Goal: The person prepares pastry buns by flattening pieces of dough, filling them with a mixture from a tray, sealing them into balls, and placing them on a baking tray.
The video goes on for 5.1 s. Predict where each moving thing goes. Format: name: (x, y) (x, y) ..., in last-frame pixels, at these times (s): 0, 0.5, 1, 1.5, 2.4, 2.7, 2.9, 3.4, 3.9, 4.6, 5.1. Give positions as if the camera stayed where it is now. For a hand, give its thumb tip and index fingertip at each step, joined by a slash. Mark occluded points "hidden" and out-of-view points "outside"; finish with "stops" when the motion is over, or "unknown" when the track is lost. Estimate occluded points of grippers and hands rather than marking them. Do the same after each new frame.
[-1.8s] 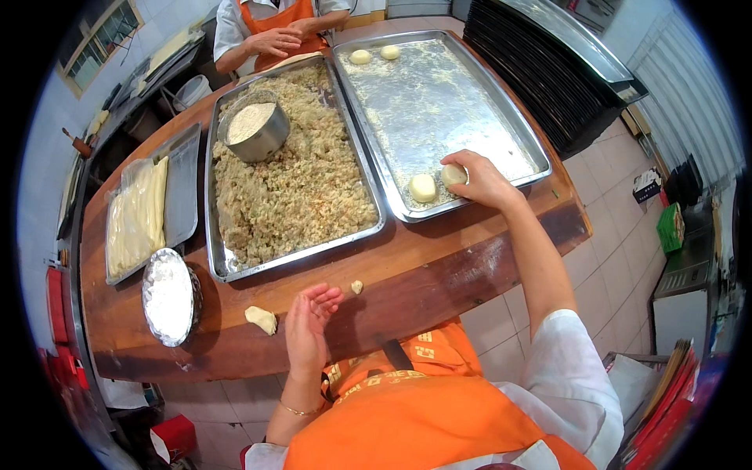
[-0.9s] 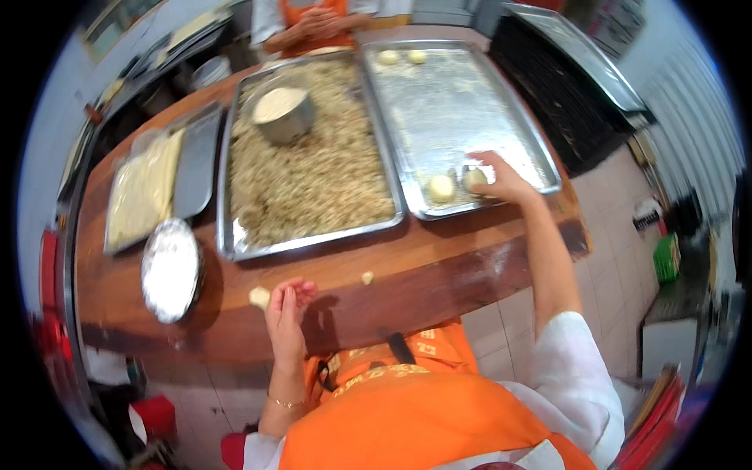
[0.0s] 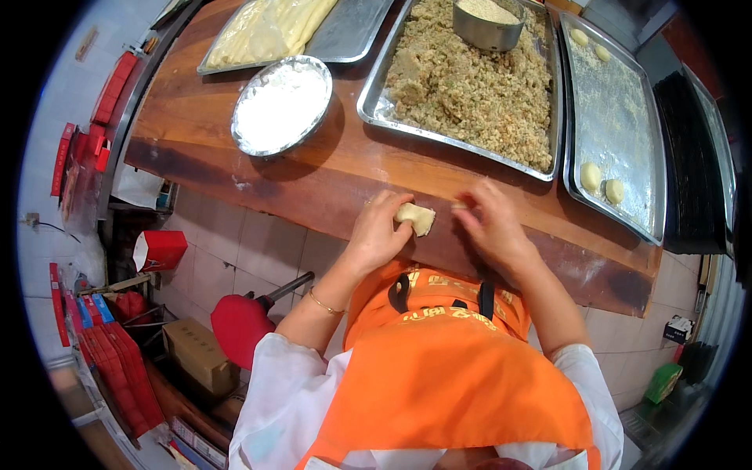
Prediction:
pale pastry dough piece: (415, 219) (422, 231) (418, 225) (416, 223) (424, 223) (429, 189) (448, 163) (465, 134) (490, 123) (487, 97) (477, 126)
left hand: (406, 221)/(410, 203) (445, 190)/(454, 162) (454, 203)/(465, 171) (460, 195)/(464, 169) (416, 217)/(418, 203) (425, 178)/(445, 170) (447, 150)/(461, 139) (467, 112)/(476, 111) (488, 93)/(502, 93) (466, 74)/(501, 77) (461, 87)/(484, 99)
right hand: (459, 215)/(460, 199) (481, 174)/(481, 156) (530, 132)/(534, 121) (494, 132)/(508, 123) (534, 89)/(526, 109) (523, 87)/(515, 107) (527, 88)/(516, 108) (547, 89)/(531, 104) (500, 117)/(498, 88) (499, 106)/(505, 94) (486, 121)/(483, 101)

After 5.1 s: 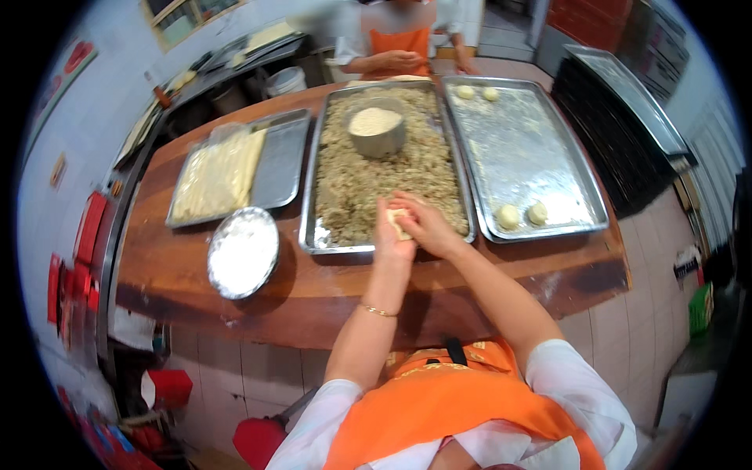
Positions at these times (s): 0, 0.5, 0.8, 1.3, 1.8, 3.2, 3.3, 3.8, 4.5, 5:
pale pastry dough piece: (398, 223) (390, 218) (387, 218) (388, 219) (407, 213) (394, 249) (401, 250) (418, 244) (425, 249) (408, 249)
left hand: (377, 195)/(399, 197) (375, 199)/(389, 196) (374, 195)/(387, 193) (370, 203)/(386, 201) (390, 197)/(405, 193) (386, 235)/(406, 224) (385, 235)/(405, 223) (389, 244)/(413, 229) (409, 241)/(424, 232) (391, 239)/(412, 227)
right hand: (402, 218)/(395, 202) (399, 211)/(395, 174) (391, 219)/(379, 193) (403, 212)/(397, 174) (414, 207)/(399, 180) (389, 238)/(380, 209) (389, 238)/(380, 211) (412, 228)/(394, 228) (431, 220)/(400, 235) (393, 234)/(402, 227)

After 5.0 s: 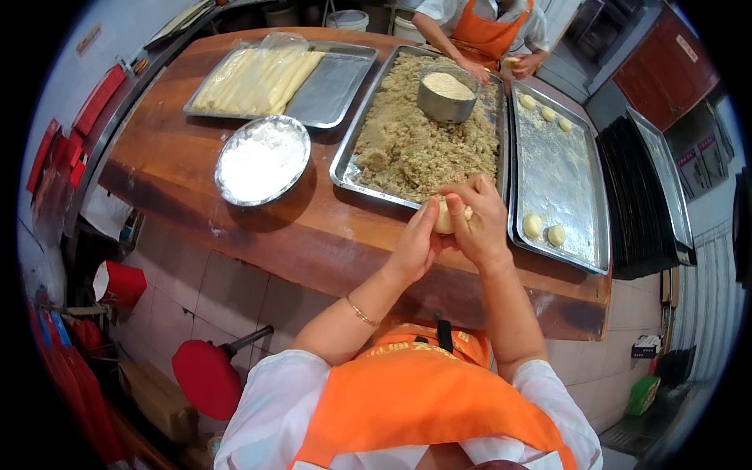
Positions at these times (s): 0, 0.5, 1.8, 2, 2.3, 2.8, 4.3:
pale pastry dough piece: (448, 216) (438, 212) (391, 266) (390, 262) (390, 258) (381, 265) (386, 263)
left hand: (435, 200)/(456, 197) (424, 199)/(443, 201) (399, 273)/(401, 253) (388, 242)/(392, 240) (399, 227)/(389, 218) (379, 253)/(381, 244) (395, 268)/(382, 236)
right hand: (445, 195)/(449, 193) (460, 207)/(465, 203) (424, 257)/(424, 250) (449, 255)/(446, 238) (468, 256)/(467, 249) (387, 278)/(394, 256) (434, 281)/(436, 262)

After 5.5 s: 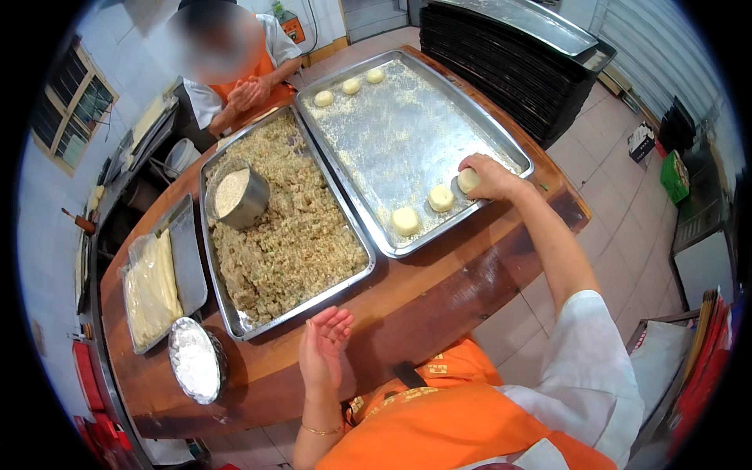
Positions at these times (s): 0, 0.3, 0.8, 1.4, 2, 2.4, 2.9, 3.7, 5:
long dough strip: (169, 270) (169, 270) (169, 270) (169, 270) (169, 270) (169, 270) (170, 268) (188, 265) (260, 357)
left hand: (306, 320)/(333, 310) (296, 330)/(322, 319) (289, 350)/(311, 339) (291, 352)/(311, 341) (259, 351)/(257, 340) (204, 385)/(201, 378) (187, 305)/(187, 304) (181, 249)/(172, 254) (190, 374)/(182, 345)
right hand: (470, 196)/(461, 170) (497, 133)/(484, 124) (494, 178)/(474, 178) (496, 181)/(476, 174) (378, 279)/(362, 272) (297, 359)/(274, 357) (311, 344)/(288, 341) (326, 320)/(306, 318) (375, 320)/(371, 309)

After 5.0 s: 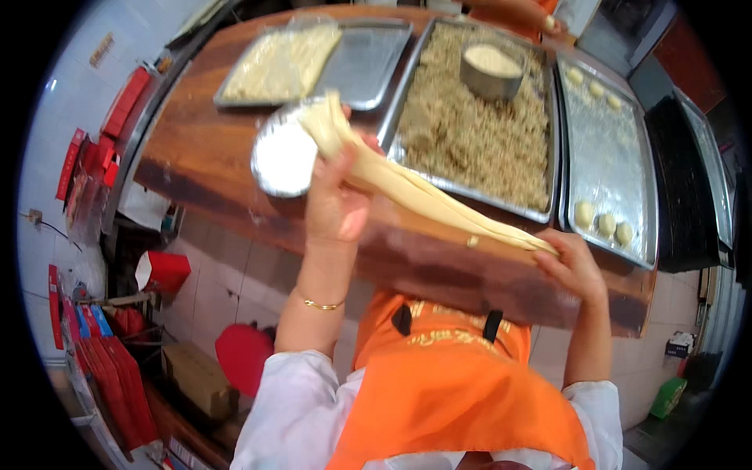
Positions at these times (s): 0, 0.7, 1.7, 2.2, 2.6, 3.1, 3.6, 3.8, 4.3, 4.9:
long dough strip: (423, 197) (454, 272) (430, 255) (452, 260) (429, 250) (445, 255) (441, 251) (441, 255) (454, 256) (428, 250)
left hand: (348, 147)/(347, 115) (396, 282)/(404, 252) (370, 223)/(378, 202) (397, 242)/(402, 208) (323, 224)/(331, 201) (468, 273)/(483, 240) (480, 279)/(501, 246) (487, 282)/(503, 255) (514, 278)/(516, 267) (504, 292)/(507, 281)
right hand: (535, 256)/(534, 245) (420, 275)/(421, 237) (442, 248)/(446, 219) (489, 266)/(497, 234) (498, 273)/(503, 256) (505, 270)/(528, 237) (512, 268)/(523, 237) (521, 284)/(526, 260) (522, 279)/(525, 267) (547, 287)/(538, 275)

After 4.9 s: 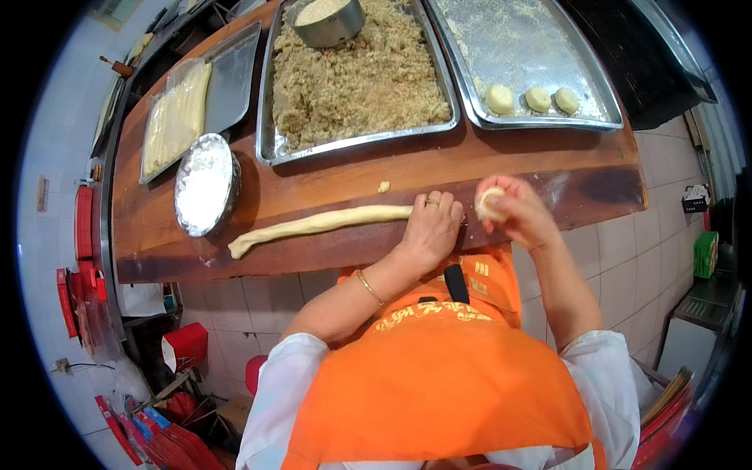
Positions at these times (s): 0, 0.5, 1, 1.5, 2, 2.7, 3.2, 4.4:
long dough strip: (341, 219) (336, 220) (339, 217) (339, 217) (339, 217) (339, 219) (331, 220) (324, 219)
pale dough lump: (490, 203) (420, 177) (416, 199) (426, 198) (428, 205) (415, 189) (415, 189) (426, 204)
left hand: (454, 223)/(453, 211) (400, 202)/(400, 196) (395, 183)/(390, 180) (420, 176)/(419, 163) (463, 175)/(467, 144) (428, 226)/(428, 214) (431, 224)/(429, 221) (470, 191)/(482, 151)
right hand: (488, 200)/(474, 192) (424, 180)/(428, 168) (425, 188)/(429, 172) (472, 171)/(471, 158) (457, 206)/(458, 197) (430, 223)/(428, 198) (440, 209)/(443, 204) (486, 166)/(482, 148)

